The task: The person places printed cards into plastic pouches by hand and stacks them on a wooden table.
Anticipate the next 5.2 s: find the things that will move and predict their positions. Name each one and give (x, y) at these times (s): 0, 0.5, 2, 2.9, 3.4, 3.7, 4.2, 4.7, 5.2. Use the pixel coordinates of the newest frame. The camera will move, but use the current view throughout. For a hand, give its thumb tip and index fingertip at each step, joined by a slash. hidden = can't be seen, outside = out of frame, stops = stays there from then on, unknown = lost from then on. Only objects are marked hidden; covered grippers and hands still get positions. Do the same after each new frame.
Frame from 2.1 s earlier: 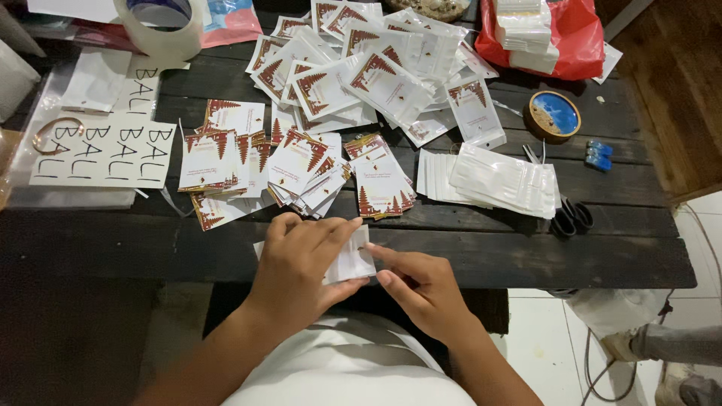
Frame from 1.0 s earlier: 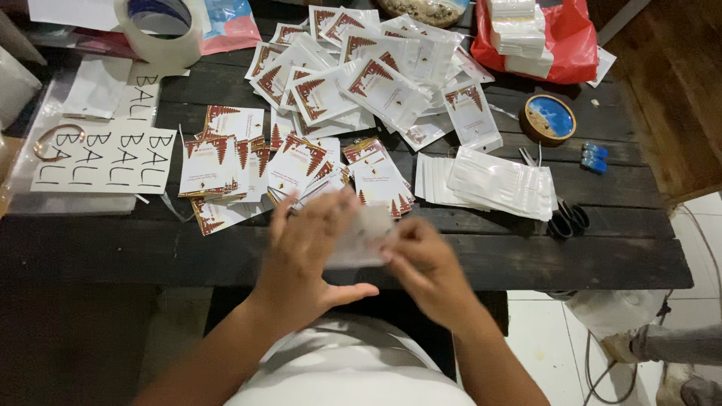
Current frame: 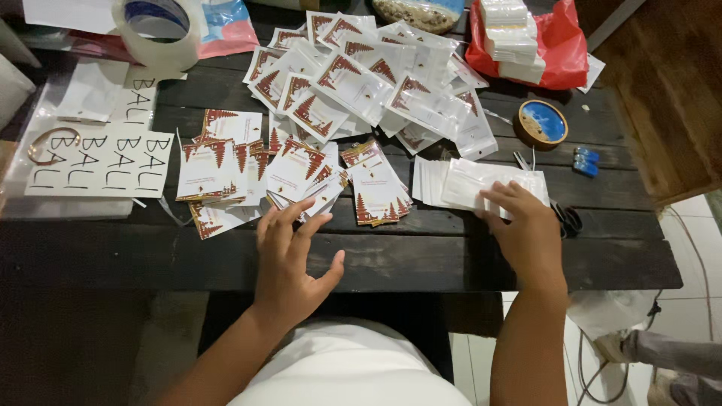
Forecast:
white plastic pouch: (494, 187) (417, 233) (392, 243) (372, 295) (348, 323) (332, 303) (317, 273) (308, 269) (303, 275)
white card with red temple print: (378, 192) (378, 192) (378, 192) (378, 192) (378, 192) (378, 192) (380, 193) (390, 208) (402, 225)
left hand: (340, 253)/(331, 216) (349, 269)/(366, 248) (360, 280)/(339, 292) (390, 327)/(382, 253) (380, 333)/(388, 318) (361, 295)/(364, 295) (322, 227)/(362, 262) (315, 218)/(360, 233) (312, 226)/(354, 238)
right hand: (482, 213)/(483, 194) (431, 242)/(435, 239) (367, 286)/(375, 284) (389, 290)/(383, 283) (377, 329)/(401, 321) (363, 294)/(358, 290) (382, 207)/(386, 168) (400, 193)/(403, 180) (422, 236)/(422, 206)

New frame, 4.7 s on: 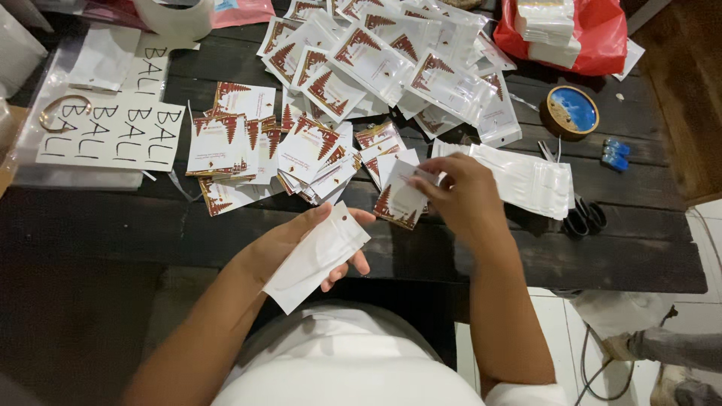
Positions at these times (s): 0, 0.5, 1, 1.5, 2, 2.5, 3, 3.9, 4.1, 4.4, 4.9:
white plastic pouch: (317, 257) (316, 262) (308, 270) (307, 272) (308, 272) (312, 275) (316, 276) (318, 276) (320, 274) (316, 270) (303, 207)
white card with red temple print: (405, 195) (416, 214) (384, 227) (383, 241) (384, 244) (386, 244) (387, 248) (382, 249) (375, 250) (369, 249) (370, 233)
left hand: (326, 202)/(371, 220) (323, 210)/(365, 225) (326, 222)/(372, 234) (327, 223)/(379, 237) (330, 220)/(373, 232) (335, 230)/(377, 234) (341, 230)/(381, 240) (339, 229)/(384, 240) (344, 229)/(385, 239) (340, 223)/(381, 235) (268, 250)/(355, 179)
right hand: (417, 180)/(420, 167) (437, 227)/(439, 195) (410, 235)/(401, 208) (408, 239)/(394, 220) (403, 233)/(386, 231) (406, 233)/(389, 229) (406, 237)/(383, 228) (399, 236)/(375, 235) (389, 238)/(366, 235) (377, 244)/(366, 227) (380, 235)/(379, 209)

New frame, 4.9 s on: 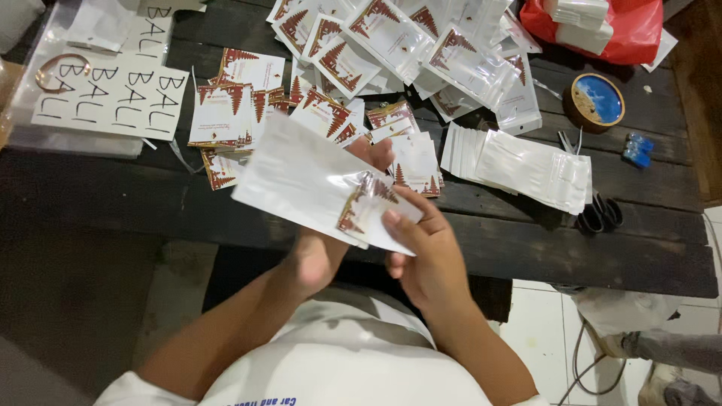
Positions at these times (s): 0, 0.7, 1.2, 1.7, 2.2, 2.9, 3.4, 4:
white plastic pouch: (310, 180) (318, 168) (327, 178) (353, 190) (373, 208) (473, 63) (468, 95) (468, 95)
white card with red temple print: (379, 213) (359, 203) (348, 196) (370, 202) (364, 198) (462, 57) (458, 95) (458, 95)
white plastic pouch: (535, 171) (535, 171) (535, 171) (535, 171) (535, 171) (535, 171) (534, 169) (554, 169)
left hand: (272, 223)/(369, 153) (323, 194)/(366, 153) (305, 203)/(379, 163) (362, 205)/(394, 191) (382, 205)/(416, 188) (339, 197)/(343, 163) (341, 195)/(345, 161) (372, 214)/(381, 207)
right hand: (389, 216)/(390, 189) (359, 248)/(398, 195) (385, 227)/(389, 223) (379, 218)/(382, 209) (378, 216)/(379, 198) (510, 94)/(517, 78) (541, 174)/(595, 143) (554, 176)/(558, 178)

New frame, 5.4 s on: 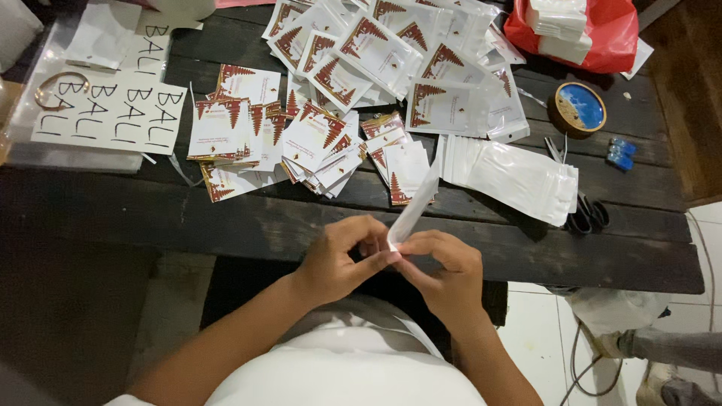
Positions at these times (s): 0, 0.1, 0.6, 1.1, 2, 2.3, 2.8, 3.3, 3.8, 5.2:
white plastic pouch: (415, 206) (411, 211) (393, 210) (378, 240) (371, 244) (374, 256) (369, 256) (352, 248) (354, 230) (349, 249)
white card with red temple print: (407, 171) (407, 171) (407, 171) (407, 171) (407, 171) (407, 171) (407, 171) (413, 178) (390, 212) (410, 248)
left hand: (399, 254)/(388, 248) (391, 243)/(391, 252) (380, 252)/(367, 267) (395, 270)/(410, 211) (388, 275)/(399, 206) (387, 287)/(402, 225) (392, 287)/(395, 228) (377, 266)/(375, 221) (371, 246)/(373, 214) (378, 286)/(381, 215)
right hand: (393, 254)/(398, 249) (393, 255)/(399, 248) (402, 239)/(405, 241) (409, 242)/(419, 241) (403, 247)/(390, 238) (398, 262)/(392, 266) (386, 272)/(378, 254) (416, 208)/(417, 200) (396, 240)/(415, 205) (418, 259)/(411, 233)

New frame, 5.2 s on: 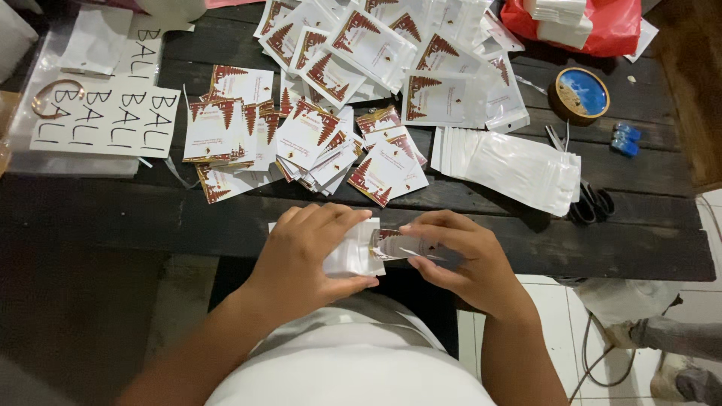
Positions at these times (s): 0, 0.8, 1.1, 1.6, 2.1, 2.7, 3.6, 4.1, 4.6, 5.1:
white plastic pouch: (449, 99) (449, 99) (449, 99) (449, 99) (449, 99) (437, 92) (421, 82) (414, 90) stops
white card with red temple print: (440, 99) (440, 99) (440, 99) (440, 99) (440, 99) (425, 91) (407, 81) (407, 88) stops
white plastic pouch: (338, 248) (342, 246) (345, 247) (337, 236) (343, 240) (444, 77) (376, 2) stops
white card with red temple print: (404, 245) (390, 244) (381, 246) (367, 232) (345, 240) (434, 71) (369, 3) stops
white plastic pouch: (525, 173) (525, 173) (525, 173) (525, 173) (525, 173) (525, 173) (525, 173) (510, 170) (515, 170) (352, 192)
left hand: (373, 284)/(373, 212) (376, 278)/(374, 215) (373, 275)/(378, 215) (376, 267)/(365, 195) (380, 269)/(376, 208) (364, 224)/(337, 171) (348, 217)/(333, 180) (349, 218)/(334, 180) (350, 220)/(335, 180) (319, 210)/(312, 224)
right hand: (412, 255)/(403, 229) (398, 253)/(392, 233) (388, 259)/(385, 230) (400, 241)/(404, 224) (400, 247)/(365, 241) (456, 116)/(462, 116) (400, 22)/outside (502, 173)/(531, 150) (517, 157)/(539, 159) (406, 198)/(408, 172)

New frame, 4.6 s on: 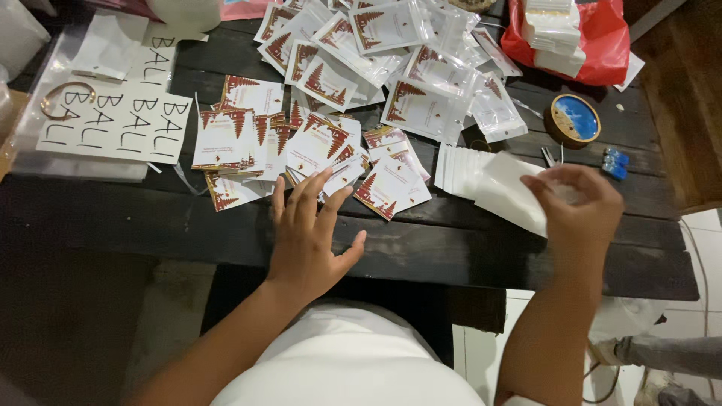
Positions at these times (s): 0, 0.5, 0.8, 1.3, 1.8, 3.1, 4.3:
white plastic pouch: (527, 187) (378, 203) (382, 203) (373, 212) (364, 196) (381, 224) (381, 259)
left hand: (362, 229)/(350, 190) (334, 218)/(326, 232) (339, 219)/(329, 232) (335, 225)/(320, 185) (325, 215)/(286, 178) (360, 269)/(346, 281) (377, 278)/(388, 237)
right hand: (522, 175)/(542, 178) (418, 210)/(419, 186) (429, 215)/(429, 208) (413, 233)/(404, 233) (396, 232)/(397, 225) (385, 263)/(391, 265) (377, 278)/(375, 269)

